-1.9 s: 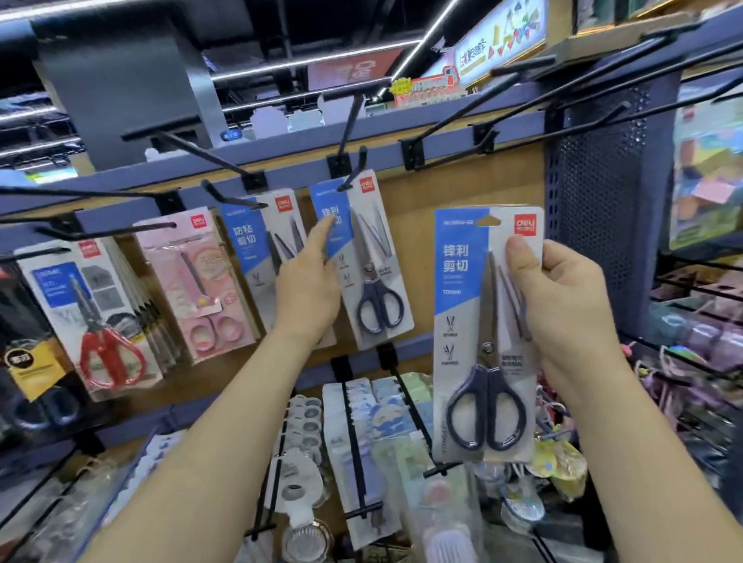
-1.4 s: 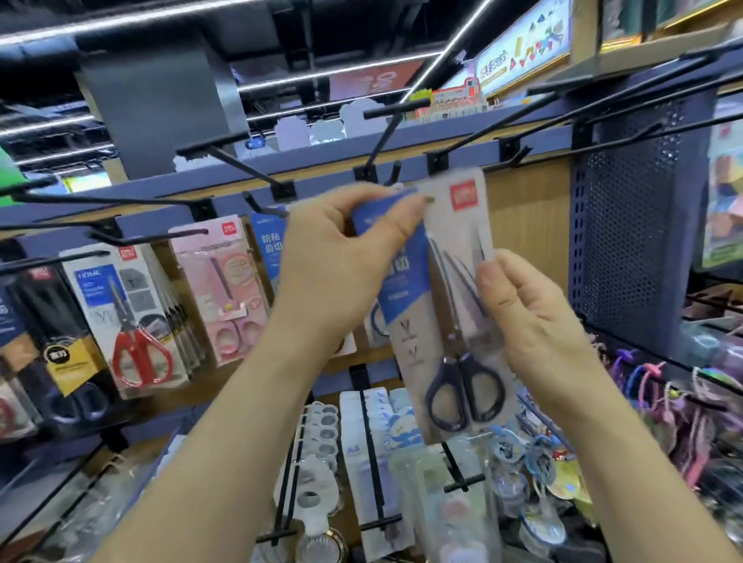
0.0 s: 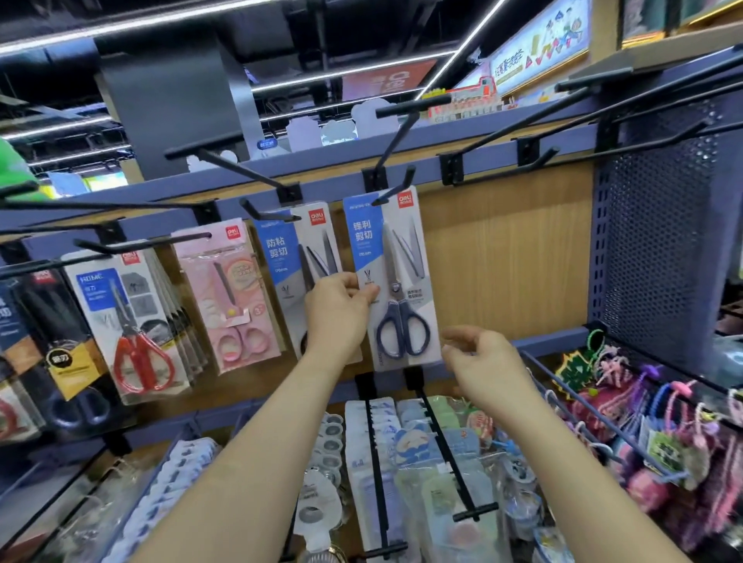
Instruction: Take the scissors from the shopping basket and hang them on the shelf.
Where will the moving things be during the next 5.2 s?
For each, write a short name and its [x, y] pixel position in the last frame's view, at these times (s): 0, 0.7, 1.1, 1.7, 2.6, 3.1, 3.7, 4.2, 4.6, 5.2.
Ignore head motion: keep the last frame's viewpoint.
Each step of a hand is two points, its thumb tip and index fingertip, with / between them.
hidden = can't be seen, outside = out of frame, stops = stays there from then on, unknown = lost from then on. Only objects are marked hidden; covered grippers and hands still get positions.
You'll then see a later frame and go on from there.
navy scissors in blue-white pack: [390, 279] [380, 291] [380, 291] hidden hidden hidden hidden hidden hidden hidden
left hand: [373, 282]/[375, 291] [372, 382]/[393, 387] outside outside outside outside outside outside outside outside
right hand: [445, 343]/[435, 332] [554, 487]/[527, 477] outside unknown

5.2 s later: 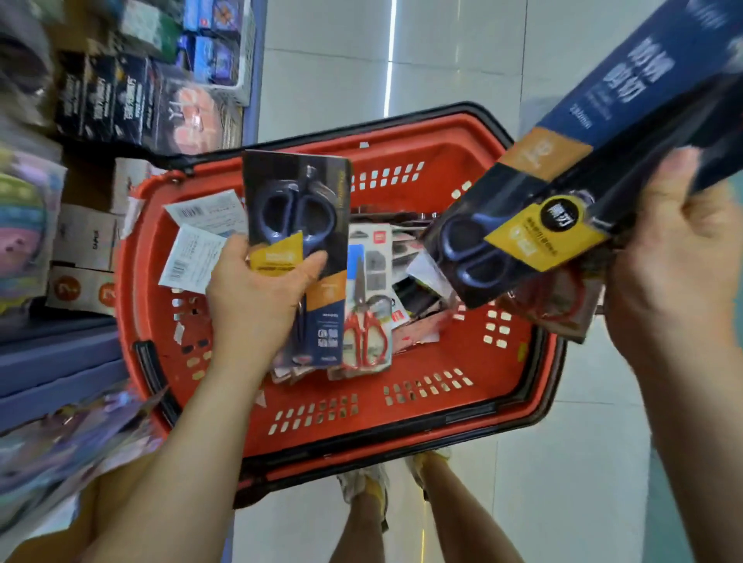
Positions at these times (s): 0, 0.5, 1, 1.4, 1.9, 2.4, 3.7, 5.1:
large scissors in dark blue-black pack: [592, 174] [710, 166] hidden hidden hidden hidden hidden hidden
scissors in dark blue-black pack: [297, 261] [438, 354] hidden hidden hidden hidden hidden hidden
left hand: [321, 250]/[288, 249] [522, 220]/[409, 195] unknown
right hand: [682, 141]/[619, 152] outside unknown

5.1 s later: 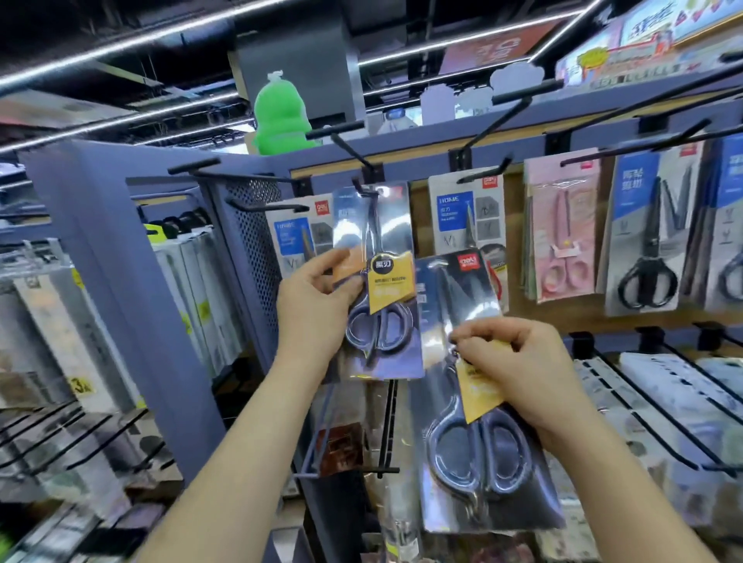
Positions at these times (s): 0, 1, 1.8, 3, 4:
large scissors in dark blue-black pack: [478, 389] [485, 364] [460, 326] [383, 274] [381, 245]
scissors in dark blue-black pack: [377, 282] [387, 260] [387, 260] hidden hidden
large red scissors in white pack: hidden [544, 338] [542, 352] [527, 369] [478, 386]
left hand: [358, 280]/[350, 247] [454, 337]/[447, 329] [421, 334]/[423, 329] [351, 209]/[352, 233] [432, 331]/[428, 331]
right hand: [453, 341]/[447, 339] [528, 322]/[527, 307] [520, 356]/[508, 322] [545, 345]/[551, 311] [515, 344]/[531, 294]

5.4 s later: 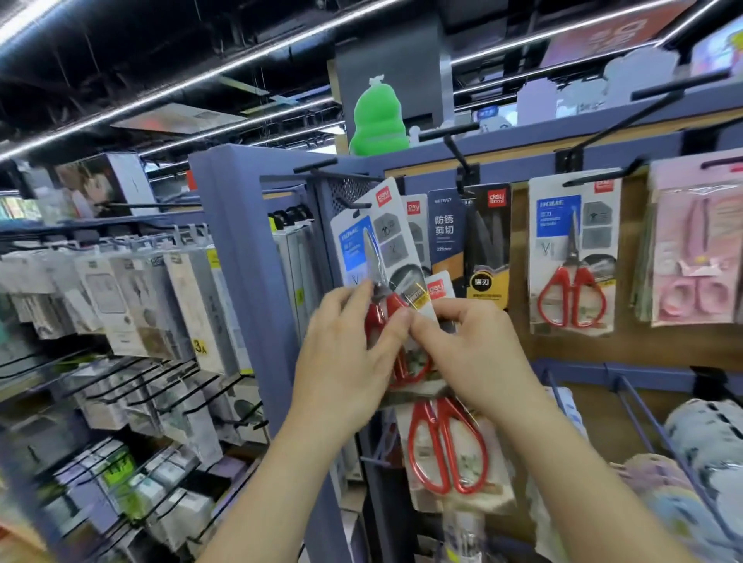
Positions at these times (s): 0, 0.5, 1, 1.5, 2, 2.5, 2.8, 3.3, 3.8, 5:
large red scissors in white pack: [383, 284] [396, 270] [406, 261] [406, 261] [406, 261] [406, 261] [406, 261] [406, 261] [406, 261] hidden
small red scissors in white pack: [447, 400] [480, 355] [509, 371] [547, 330] [609, 274] [598, 288] [585, 268] [571, 253] [571, 253] hidden
left hand: [399, 304]/[374, 266] [385, 304]/[401, 261] [434, 279]/[449, 271] [573, 229]/[560, 226] [639, 148]/[639, 152] [595, 162]/[608, 160] [551, 231]/[558, 165] [535, 341]/[568, 328] outside unknown
right hand: [409, 306]/[419, 344] [489, 307]/[465, 281] [520, 333]/[525, 302] [581, 365]/[538, 372] [671, 333]/[611, 366] [657, 341]/[625, 357] [627, 305]/[617, 324] [608, 317]/[628, 334] outside unknown

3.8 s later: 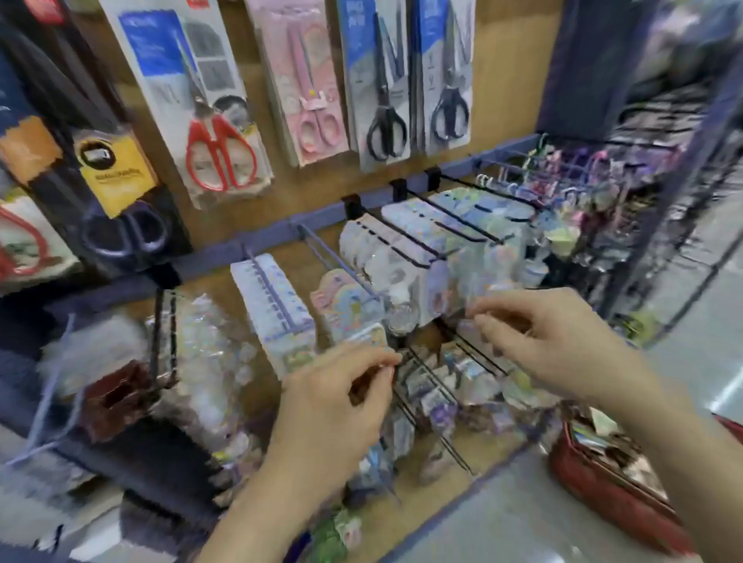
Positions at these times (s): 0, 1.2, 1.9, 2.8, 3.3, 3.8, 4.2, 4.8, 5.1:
red scissors in white pack with gold label: hidden [659, 476] [659, 476] [709, 437] [688, 441] [667, 444] [695, 432] [730, 432] [719, 404]
red scissors in white pack: hidden hidden hidden hidden [723, 461] [655, 427] [676, 405] [703, 426] [698, 391]
green scissors in clear pack: hidden hidden hidden [730, 447] [738, 460] outside outside outside outside
light blue children's scissors pack: hidden hidden hidden [712, 451] [702, 456] [694, 460] [704, 401] [716, 401] [701, 362]
left hand: [394, 369]/[402, 360] [652, 437]/[660, 435] [637, 442]/[649, 432] [696, 452]/[701, 443] [721, 470]/[715, 451] [671, 441]/[666, 444] [684, 421]/[680, 415] [712, 433]/[705, 423] [703, 402]/[704, 388]
right hand: [472, 318]/[459, 321] outside [694, 496]/[708, 472] [717, 433]/[706, 434] [725, 462]/[722, 457] outside outside outside/[740, 415] outside

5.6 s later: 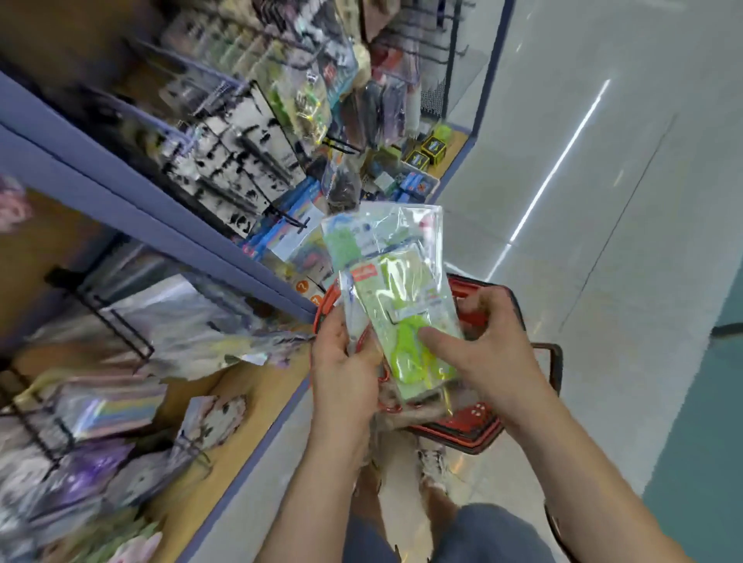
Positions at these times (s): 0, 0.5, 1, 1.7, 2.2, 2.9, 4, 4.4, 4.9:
red scissors in white pack with gold label: [406, 308] [160, 510] outside hidden hidden hidden hidden hidden hidden
red scissors in white pack: [344, 395] outside outside hidden hidden hidden hidden hidden hidden
white-backed deli scissors pack: [364, 412] [190, 546] outside hidden hidden hidden hidden hidden hidden
green scissors in clear pack: [397, 313] [149, 458] outside hidden hidden hidden hidden hidden hidden
light blue children's scissors pack: [306, 304] outside hidden hidden hidden hidden hidden hidden hidden
left hand: [390, 335]/[387, 295] [119, 514]/[52, 472] outside unknown
right hand: [418, 332]/[454, 305] [136, 530]/[139, 416] outside unknown

